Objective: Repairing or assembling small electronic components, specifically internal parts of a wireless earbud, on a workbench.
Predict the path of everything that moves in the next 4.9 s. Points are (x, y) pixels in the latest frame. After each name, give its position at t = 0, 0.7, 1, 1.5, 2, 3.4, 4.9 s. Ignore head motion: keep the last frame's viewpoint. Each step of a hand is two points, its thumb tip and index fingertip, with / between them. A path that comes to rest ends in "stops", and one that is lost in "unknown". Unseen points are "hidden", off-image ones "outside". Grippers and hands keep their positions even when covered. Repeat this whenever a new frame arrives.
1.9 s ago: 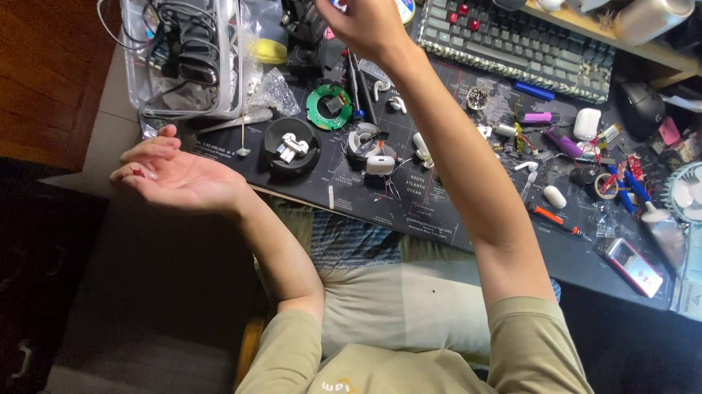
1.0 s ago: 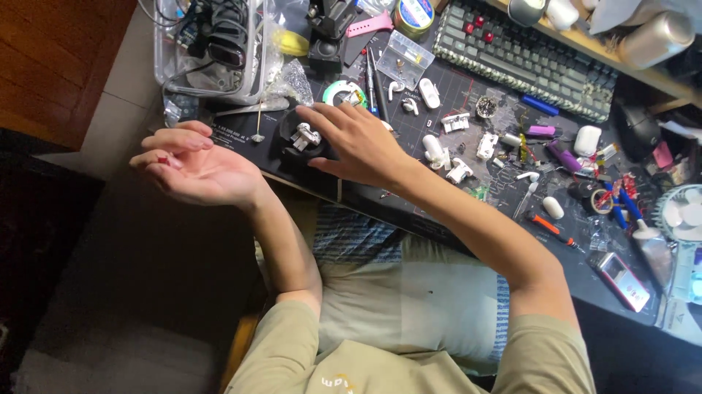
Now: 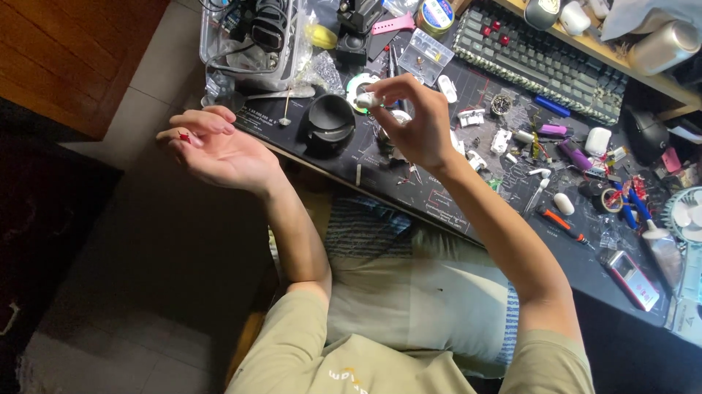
white earbud case insert with earbuds: (367, 101) (425, 105) (394, 125) (333, 135) stops
tiny red component: (184, 138) (197, 128) (210, 120) (207, 123) (208, 121) (230, 117) (455, 201)
left hand: (176, 143)/(201, 146) (187, 135)/(211, 141) (201, 124)/(223, 132) (199, 126)/(225, 130) (203, 122)/(224, 125) (223, 118)/(242, 120) (457, 207)/(443, 204)
right hand: (367, 105)/(371, 97) (423, 109)/(430, 99) (381, 120)/(384, 110) (337, 103)/(334, 93) (313, 91)/(312, 65) (437, 101)/(424, 93) (601, 145)/(595, 145)

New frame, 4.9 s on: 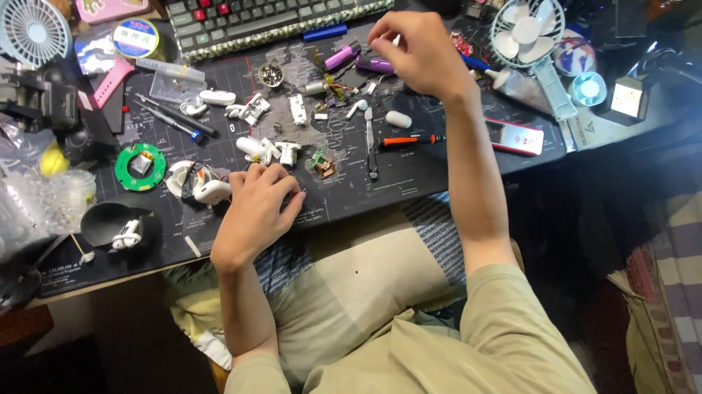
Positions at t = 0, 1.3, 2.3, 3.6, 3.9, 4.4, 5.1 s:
white wireless earbud: (356, 107) (307, 127) (317, 139) (342, 171) stops
left hand: (304, 194)/(293, 200) (308, 137)/(306, 135) (324, 154)/(310, 145) (330, 163)/(319, 176) (328, 169)/(318, 184) (328, 173)/(320, 188) (329, 176)/(315, 190)
right hand: (373, 42)/(370, 45) (310, 133)/(308, 119) (320, 146)/(328, 139) (338, 176)/(345, 169) stops

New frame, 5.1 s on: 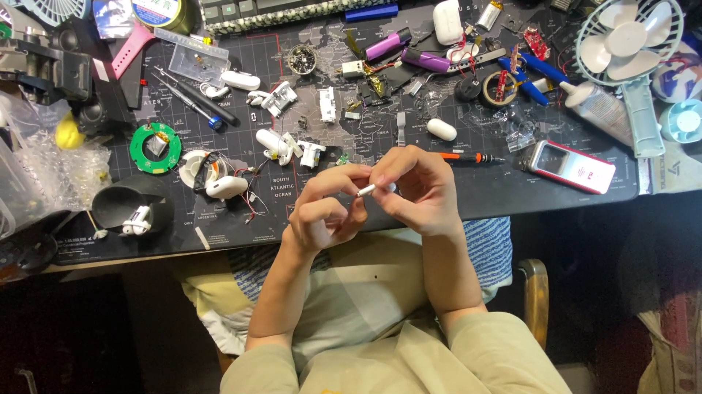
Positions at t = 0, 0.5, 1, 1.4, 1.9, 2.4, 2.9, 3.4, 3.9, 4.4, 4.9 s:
white wireless earbud: (374, 188) (368, 195) (387, 193) (393, 196) (404, 194) (370, 190) (359, 188) (369, 197) (365, 189) (366, 183) (362, 174)
left hand: (362, 195)/(344, 210) (366, 199)/(351, 213) (369, 200)/(355, 216) (373, 200)/(360, 213) (391, 200)/(384, 192) (365, 192)/(360, 185) (362, 198)/(360, 194) (363, 193)/(370, 190) (355, 175)/(360, 180) (351, 176)/(356, 176) (350, 172)/(351, 169)
right hand: (372, 193)/(378, 185) (371, 191)/(375, 189) (381, 193)/(384, 186) (385, 193)/(392, 194) (385, 200)/(396, 195) (373, 201)/(373, 181) (362, 194)/(366, 182) (366, 202)/(372, 187) (365, 193)/(366, 180) (362, 189)/(365, 178) (358, 183)/(360, 173)

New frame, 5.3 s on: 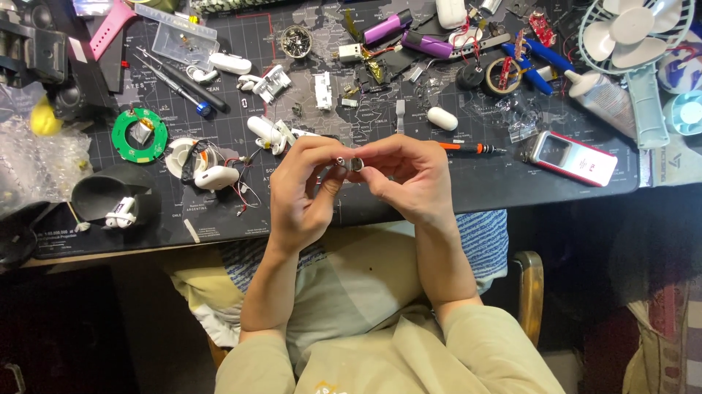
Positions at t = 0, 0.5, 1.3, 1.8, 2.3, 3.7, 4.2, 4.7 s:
white wireless earbud: (349, 164) (343, 168) (344, 174) (343, 180) (341, 179) (351, 185) (350, 182) (351, 175)
left hand: (342, 163)/(349, 153) (345, 171)/(345, 163) (356, 172)/(348, 168) (358, 177)/(348, 175) (356, 174)/(347, 174) (351, 181)/(347, 182) (351, 177)/(347, 176) (349, 169)/(347, 172)
right hand: (357, 171)/(355, 153) (366, 173)/(364, 157) (352, 175)/(358, 164) (352, 181)/(352, 173) (353, 179)/(351, 172) (355, 193)/(356, 191) (355, 189)/(351, 186) (356, 176)/(352, 171)

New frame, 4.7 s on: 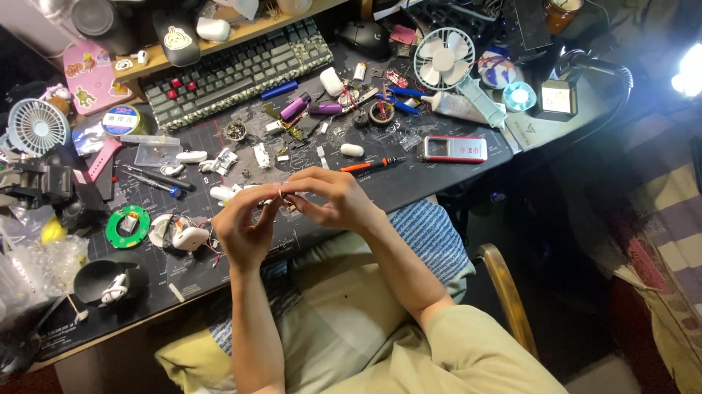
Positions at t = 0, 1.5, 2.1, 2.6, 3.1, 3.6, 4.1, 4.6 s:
right hand: (288, 196)/(281, 191) (289, 193)/(287, 194) (282, 203)/(285, 197) (284, 201)/(282, 197) (276, 206)/(276, 197) (275, 198)/(278, 193) (280, 191)/(281, 188) (282, 196)/(279, 193)

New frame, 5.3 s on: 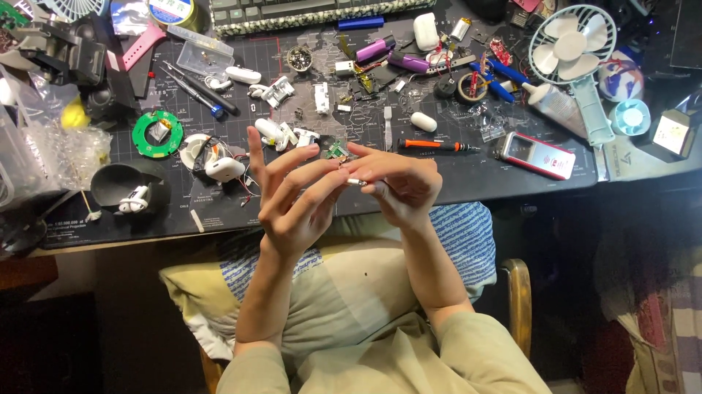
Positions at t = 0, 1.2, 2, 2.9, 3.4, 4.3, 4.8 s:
left hand: (352, 172)/(350, 169) (342, 180)/(345, 171) (327, 170)/(347, 168) (340, 164)/(353, 161) (341, 166)/(353, 162) (350, 172)/(357, 168) (349, 171)/(357, 175)

